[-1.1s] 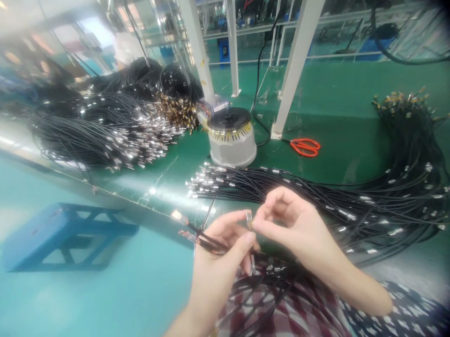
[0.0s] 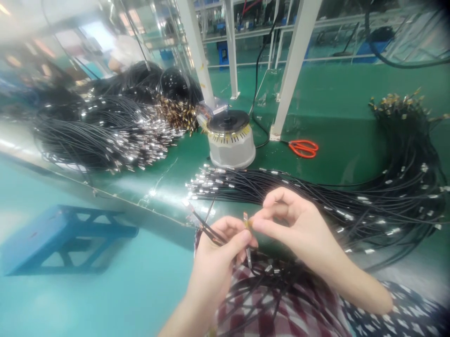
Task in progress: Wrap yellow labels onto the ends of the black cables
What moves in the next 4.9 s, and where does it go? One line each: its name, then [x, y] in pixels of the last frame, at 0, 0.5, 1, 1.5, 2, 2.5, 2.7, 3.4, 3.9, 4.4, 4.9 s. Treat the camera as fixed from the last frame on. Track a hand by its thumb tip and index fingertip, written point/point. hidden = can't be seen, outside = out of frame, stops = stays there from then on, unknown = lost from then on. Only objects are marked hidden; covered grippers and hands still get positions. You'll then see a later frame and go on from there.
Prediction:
bunch of black cables: [234, 253] [234, 254] [232, 255] [229, 247] [225, 241] [223, 231] [220, 230] [220, 228] [220, 235] [226, 245] [232, 250]
yellow label: hidden hidden hidden hidden hidden hidden hidden hidden [239, 123] [246, 222] [251, 224]
left hand: [253, 229]/[246, 235] [253, 230]/[246, 234] [256, 242]/[250, 249] [241, 226]/[245, 212] [221, 217]/[240, 203] [243, 213]/[239, 216] [242, 211]/[240, 215] [241, 209]/[240, 214] [242, 213]/[237, 215] [251, 227]/[245, 210] [257, 230]/[255, 211]
right hand: [253, 222]/[268, 213] [247, 220]/[271, 215] [243, 230]/[254, 214] [222, 336]/outside [232, 242]/[227, 242] [235, 219]/[247, 210] [252, 150]/[256, 151] [250, 116]/[252, 122] [244, 133]/[245, 127] [248, 222]/[259, 229] [253, 225]/[262, 232]

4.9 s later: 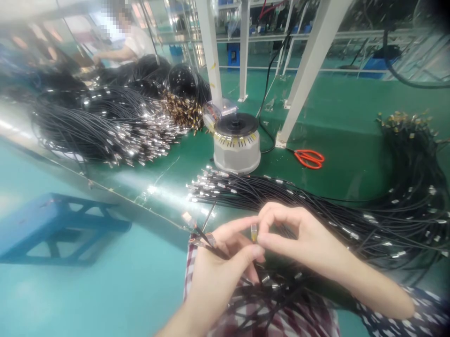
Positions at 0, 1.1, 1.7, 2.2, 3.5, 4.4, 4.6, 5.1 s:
yellow label: [255, 237] [252, 232] [251, 232] [250, 240] [215, 332] stops
yellow label: hidden hidden hidden hidden [264, 221] [253, 240] [253, 241] [250, 238]
left hand: [262, 245]/[259, 222] [261, 245]/[248, 241] [255, 236]/[252, 245] [264, 249]/[251, 252] [252, 240]/[250, 244] [255, 243]/[253, 233] [255, 243]/[252, 234] [251, 238]/[248, 234]
right hand: [258, 238]/[268, 247] [259, 235]/[265, 242] [253, 228]/[260, 238] [251, 244]/[254, 243] [261, 222]/[263, 218] [255, 238]/[259, 223] stops

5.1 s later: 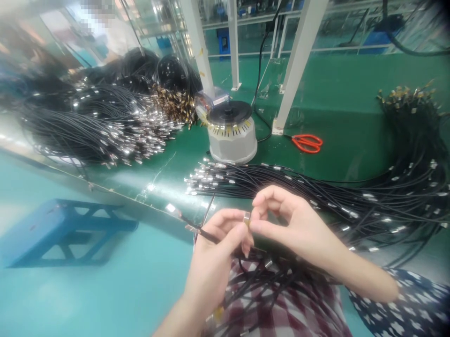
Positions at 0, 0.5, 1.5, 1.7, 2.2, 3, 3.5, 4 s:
bunch of black cables: [231, 251] [234, 253] [234, 252] [233, 251] [232, 270] [228, 257] [241, 254] [237, 238]
yellow label: [247, 223] [247, 221] [243, 217] [242, 215] [207, 254] [206, 274] [205, 274] [203, 257]
left hand: [249, 223]/[245, 220] [248, 224]/[247, 233] [245, 221]/[249, 236] [244, 219]/[249, 233] [256, 259]/[270, 236] [238, 221]/[236, 225] [256, 233]/[254, 248] [244, 221]/[242, 229]
right hand: [252, 224]/[257, 210] [250, 220]/[262, 203] [244, 213]/[251, 202] [248, 202]/[248, 200] [235, 315]/outside [236, 236]/[240, 242] [238, 219]/[235, 219] [243, 132]/[242, 140]

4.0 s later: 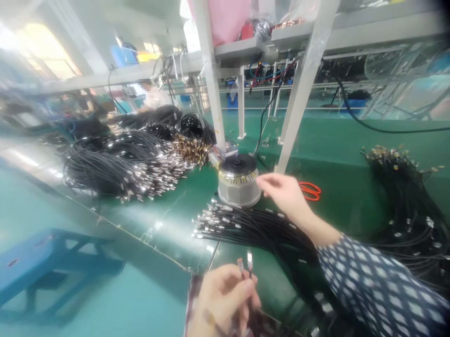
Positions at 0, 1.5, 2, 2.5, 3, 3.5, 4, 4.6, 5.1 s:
bunch of black cables: [247, 298] [250, 308] [256, 324] [257, 330] [252, 328] [250, 321] [250, 321] [254, 327] [255, 324]
yellow label: [212, 320] outside outside outside outside outside outside outside outside
yellow label: hidden [262, 270] [261, 278] [262, 278] [259, 277] [251, 275] [251, 277] [250, 280] [250, 276]
left hand: [255, 278]/[252, 287] [259, 278]/[251, 276] [265, 293]/[258, 272] [266, 297]/[260, 275] [263, 291]/[258, 282] [248, 274]/[246, 284] [249, 272]/[248, 278] [255, 285]/[246, 285] [259, 280]/[253, 286]
right hand: [253, 186]/[251, 191] [263, 271]/[271, 279] [264, 282]/[273, 290] [265, 281]/[274, 289] [267, 281]/[273, 289] [264, 270]/[262, 275] [256, 275]/[263, 295] [254, 278]/[259, 293] [253, 275]/[262, 289]

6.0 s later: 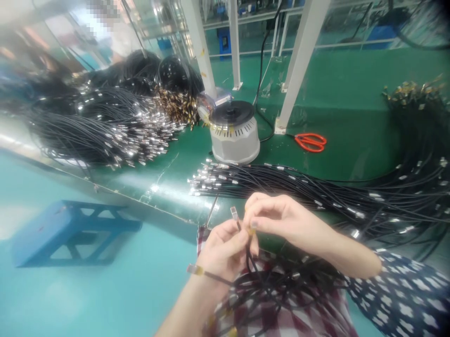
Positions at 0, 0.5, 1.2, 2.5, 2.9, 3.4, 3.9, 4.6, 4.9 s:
bunch of black cables: [250, 259] [246, 259] [244, 265] [242, 264] [243, 262] [249, 261] [250, 262] [241, 260] [240, 265]
yellow label: [199, 271] [207, 287] [208, 302] [211, 287] [207, 297] [210, 311] [209, 300] [208, 286] [206, 292]
yellow label: [251, 231] [228, 262] [231, 276] [233, 267] [231, 272] hidden hidden [226, 262] [230, 272]
yellow label: hidden [253, 217] [255, 228] [249, 219] [255, 225] [252, 222] [248, 218] [243, 224] [244, 226]
left hand: [254, 228]/[252, 238] [249, 227]/[237, 206] [252, 234]/[254, 215] [253, 226]/[245, 235] [245, 223]/[240, 225] [246, 229]/[244, 215] [246, 232]/[247, 214] [241, 222]/[241, 225] [252, 230]/[238, 228]
right hand: [248, 219]/[250, 229] [255, 219]/[258, 203] [257, 227]/[280, 208] [261, 204]/[256, 206] [251, 226]/[255, 232] [249, 221]/[256, 229] [248, 218]/[257, 227] [245, 223]/[250, 233] [247, 224]/[249, 232]

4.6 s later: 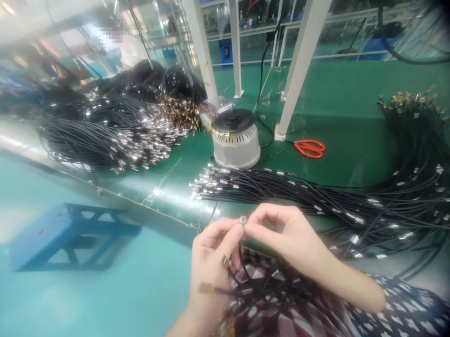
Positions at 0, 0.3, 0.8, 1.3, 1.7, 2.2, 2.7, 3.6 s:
bunch of black cables: [242, 264] [241, 269] [245, 267] [247, 269] [245, 278] [270, 281] [270, 281] hidden
bunch of black cables: hidden hidden hidden hidden hidden hidden [255, 209] [245, 225]
yellow label: [210, 288] [208, 295] [209, 288] [208, 291] [200, 288] hidden hidden hidden
yellow label: [227, 265] [231, 275] [231, 266] [227, 278] [221, 282] hidden hidden hidden
left hand: [242, 226]/[242, 229] [252, 233]/[239, 232] [253, 232]/[246, 242] [262, 240]/[248, 243] [258, 250]/[265, 259] [193, 246]/[207, 250] [246, 247]/[249, 247] [244, 231]/[244, 199]
right hand: [245, 227]/[251, 236] [247, 228]/[250, 235] [248, 228]/[253, 238] [249, 232]/[256, 240] [252, 244]/[258, 244] [271, 209]/[276, 202] [278, 216]/[272, 215] [279, 226]/[272, 222]

